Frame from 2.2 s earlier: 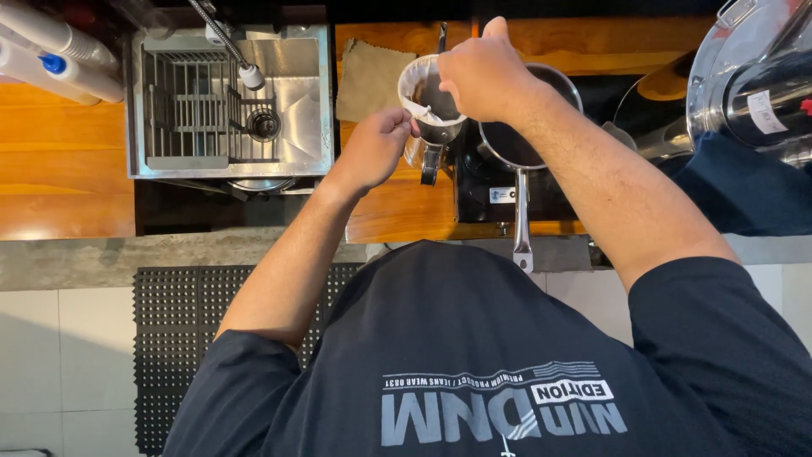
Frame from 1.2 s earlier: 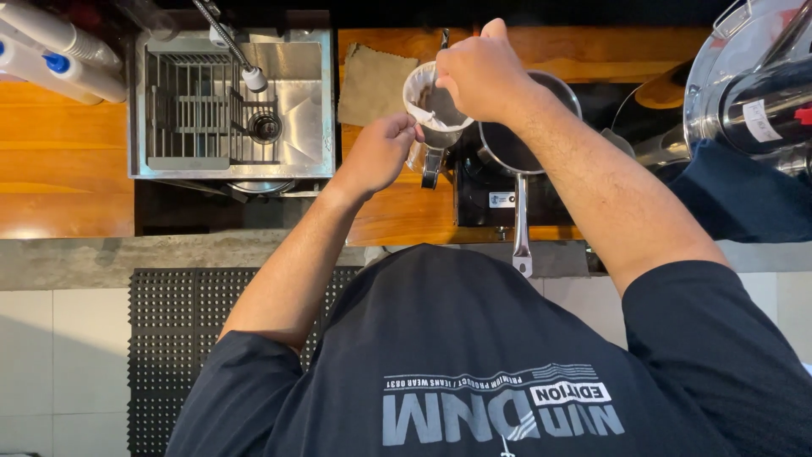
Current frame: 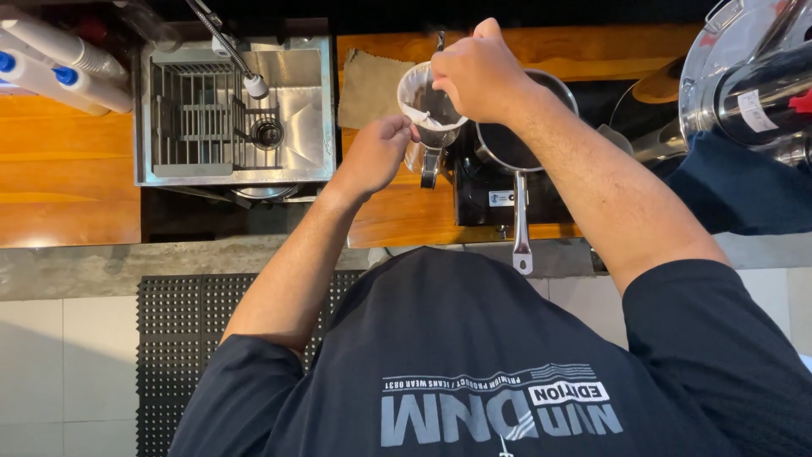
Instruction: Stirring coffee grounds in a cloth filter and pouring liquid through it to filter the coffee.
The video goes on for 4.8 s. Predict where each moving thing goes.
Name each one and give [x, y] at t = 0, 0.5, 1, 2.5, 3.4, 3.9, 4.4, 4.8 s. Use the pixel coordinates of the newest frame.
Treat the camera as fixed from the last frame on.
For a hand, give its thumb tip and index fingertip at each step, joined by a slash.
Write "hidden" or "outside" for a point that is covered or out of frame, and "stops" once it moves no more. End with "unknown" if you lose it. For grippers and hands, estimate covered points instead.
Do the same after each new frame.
right hand: [438, 77]/[458, 91] [439, 73]/[460, 88] [439, 79]/[458, 92] [439, 78]/[462, 90] [445, 55]/[461, 63] [444, 91]/[467, 106] [457, 53]/[466, 64] [446, 61]/[464, 74]

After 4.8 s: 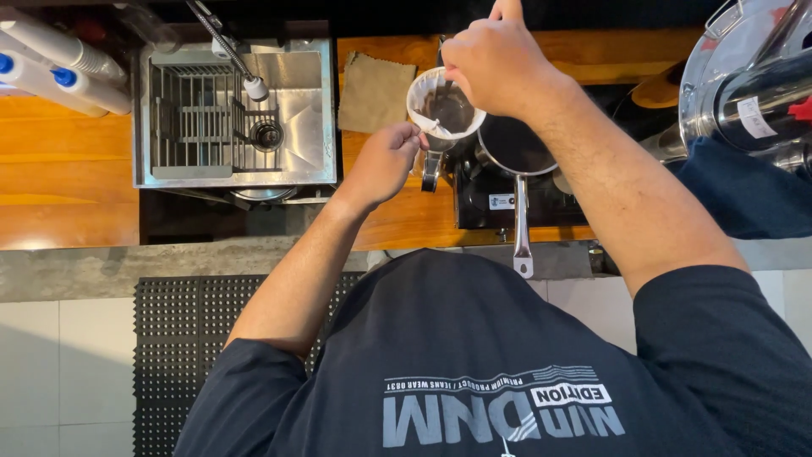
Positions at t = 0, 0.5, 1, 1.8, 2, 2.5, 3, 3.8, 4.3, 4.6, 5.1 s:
metal stirring spoon: [447, 88] [445, 86] [444, 84] [453, 104] [459, 82] [457, 93] [455, 103] hidden hidden hidden hidden
right hand: [449, 68]/[466, 81] [445, 98]/[469, 112] [459, 58]/[470, 77] [452, 84]/[472, 99] [466, 56]/[479, 75] [441, 102]/[470, 109] [449, 83]/[469, 97] [436, 100]/[463, 106] [436, 82]/[459, 93] [437, 84]/[459, 96] [443, 93]/[458, 107]

